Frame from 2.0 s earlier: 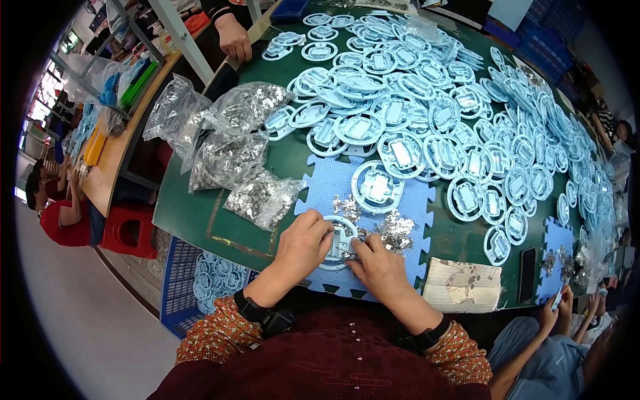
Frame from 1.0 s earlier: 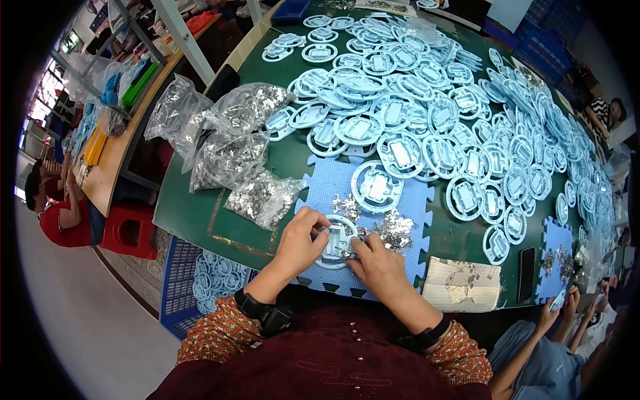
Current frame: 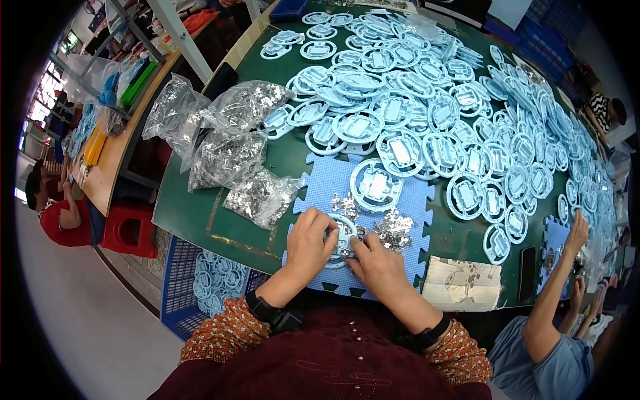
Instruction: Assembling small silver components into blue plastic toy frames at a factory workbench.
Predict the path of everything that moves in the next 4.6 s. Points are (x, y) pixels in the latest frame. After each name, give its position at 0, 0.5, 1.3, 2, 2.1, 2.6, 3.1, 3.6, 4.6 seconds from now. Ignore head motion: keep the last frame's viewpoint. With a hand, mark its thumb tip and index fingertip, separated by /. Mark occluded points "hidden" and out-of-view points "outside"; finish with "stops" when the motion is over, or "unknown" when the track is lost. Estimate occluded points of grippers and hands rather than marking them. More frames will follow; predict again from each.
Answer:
light blue round plastic toy frame: (338, 241) (334, 240) (344, 236) (331, 235) (331, 235) (337, 231) (341, 259) (326, 268) (331, 238)
thin metal pick tool with dark handle: hidden hidden hidden hidden hidden (381, 213) hidden hidden (412, 193)
left hand: (335, 231)/(332, 225) (330, 240)/(316, 229) (345, 239)/(340, 214) (339, 238)/(328, 211) (339, 238)/(329, 211) (337, 231)/(327, 199) (342, 253)/(337, 223) (324, 271)/(320, 239) (330, 251)/(326, 212)
right hand: (349, 262)/(353, 241) (347, 249)/(353, 230) (373, 217)/(374, 200) (361, 248)/(350, 223) (361, 247)/(350, 223) (368, 224)/(371, 209) (355, 254)/(345, 247) (338, 279)/(336, 271) (407, 199)/(409, 193)

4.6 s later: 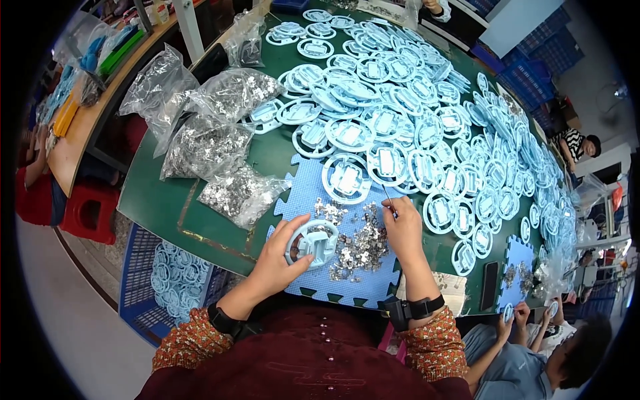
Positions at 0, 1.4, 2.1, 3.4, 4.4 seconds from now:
thin metal pick tool with dark handle: (390, 204) (393, 228) (392, 248) (397, 236) (387, 234)
right hand: (385, 209)/(388, 204) (382, 242)/(384, 235) (383, 253)/(385, 246) (390, 241)/(393, 236) (389, 240)/(392, 235)

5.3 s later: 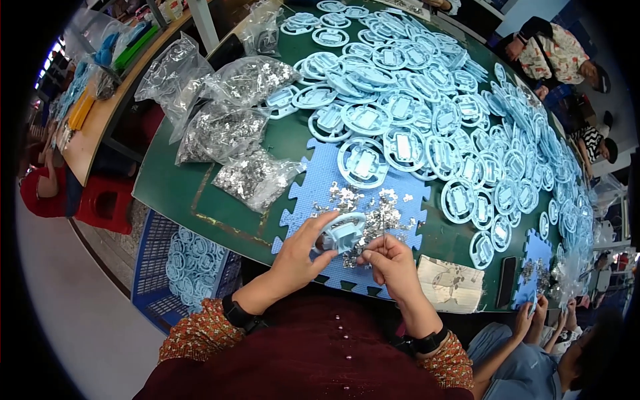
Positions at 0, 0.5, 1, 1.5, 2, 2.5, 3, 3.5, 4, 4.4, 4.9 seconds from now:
light blue round plastic toy frame: (340, 233) (340, 239) (340, 238) (319, 249) (328, 231) (325, 230) (330, 233) (330, 230) (329, 228) (329, 231) (331, 239)
thin metal pick tool with dark handle: (384, 236) (382, 247) (379, 257) (377, 268) (342, 255) (342, 257) (331, 252) (327, 250) (338, 247) hidden hidden
small silver metal component: (361, 260) (347, 259) (351, 252) hidden hidden hidden hidden hidden hidden hidden hidden
left hand: (336, 255)/(335, 212) (337, 263)/(338, 223) (341, 261)/(335, 222) (317, 272)/(315, 234) (328, 254)/(321, 215) (325, 254)/(318, 214) (329, 259)/(328, 216) (329, 257)/(329, 213) (329, 255)/(328, 211) (328, 256)/(326, 210) (328, 259)/(325, 220)
right hand: (368, 250)/(372, 248) (350, 251)/(361, 245) (351, 250)/(363, 249) (370, 270)/(377, 263) (349, 260)/(350, 252) (350, 262)/(349, 254) (340, 259)/(341, 253) (341, 257)/(341, 251) (343, 256)/(341, 246) (345, 269)/(335, 251) (344, 274)/(336, 252)

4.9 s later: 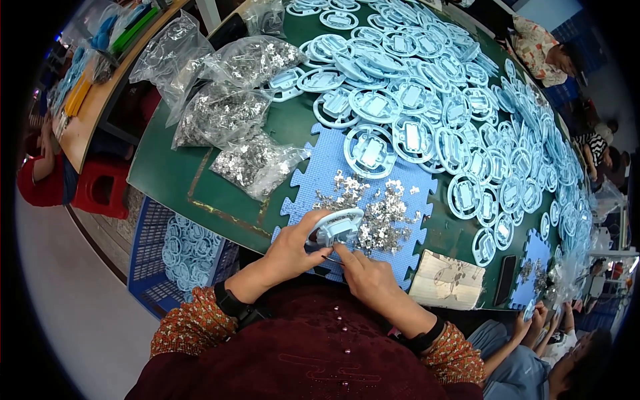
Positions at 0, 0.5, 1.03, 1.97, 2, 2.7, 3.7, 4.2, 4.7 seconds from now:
light blue round plastic toy frame: (334, 230) (336, 229) (339, 223) (322, 215) (322, 217) (343, 247) (340, 245) (367, 241) (392, 251)
left hand: (330, 251)/(329, 210) (332, 251)/(329, 214) (335, 247)/(331, 210) (323, 239)/(312, 208) (323, 240)/(310, 208) (314, 252)/(336, 249) (320, 250)/(334, 243) (336, 230)/(342, 205) (386, 234)/(391, 219)
right hand: (346, 266)/(338, 243) (363, 274)/(357, 244) (363, 269)/(357, 240) (349, 262)/(344, 234) (351, 263)/(345, 235) (360, 242)/(358, 226) (361, 243)/(363, 221) (392, 250)/(401, 224) (412, 257)/(427, 232)

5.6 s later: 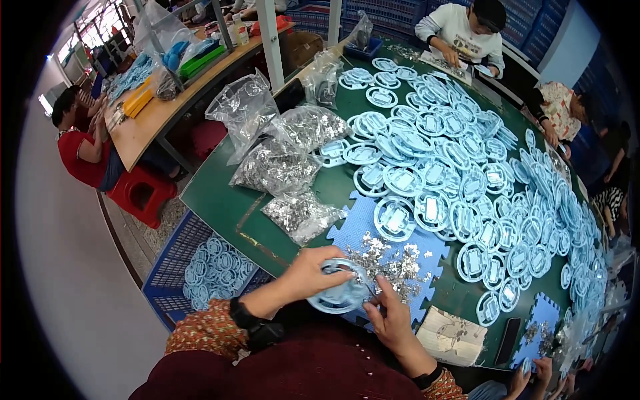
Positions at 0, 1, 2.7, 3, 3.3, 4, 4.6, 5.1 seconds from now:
light blue round plastic toy frame: (394, 218) (401, 216) (357, 263) (347, 290) (349, 292) (357, 294) (361, 290) (365, 283)
thin metal pick tool with dark handle: (372, 291) (420, 244) (398, 263) (367, 274) (374, 270) (389, 262) hidden hidden
small silver metal component: hidden (408, 250) (380, 259) (365, 265) (365, 267) (376, 270) (376, 266) hidden
left hand: (345, 277)/(340, 267) (392, 235)/(406, 215) (345, 257)/(351, 250) (362, 263)/(366, 261) (365, 266)/(370, 266) (372, 267)/(375, 267) (372, 265)/(378, 262) (372, 270)/(376, 257)
right hand: (371, 301)/(382, 275) (411, 250)/(413, 249) (377, 272)/(382, 260) (362, 281)/(361, 266) (364, 285)/(362, 272) (376, 278)/(382, 263) (381, 276)/(389, 266) (390, 273)/(385, 275)

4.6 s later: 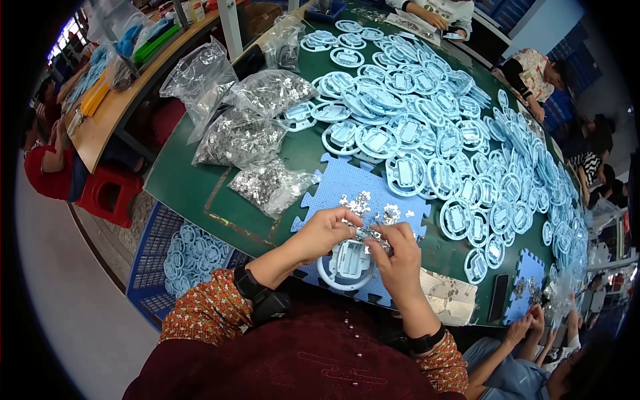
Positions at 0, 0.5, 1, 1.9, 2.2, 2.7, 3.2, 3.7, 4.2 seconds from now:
light blue round plastic toy frame: (347, 260) (350, 252) (350, 251) (335, 257) stops
left hand: (354, 232)/(360, 228) (355, 237)/(358, 222) (356, 240)/(352, 219) (340, 246)/(345, 217) stops
right hand: (366, 242)/(373, 231) (374, 238)/(369, 241) (372, 238)/(368, 241) (351, 249)/(354, 246) (349, 250)/(353, 244) (346, 253)/(349, 249) (350, 250)/(354, 246) stops

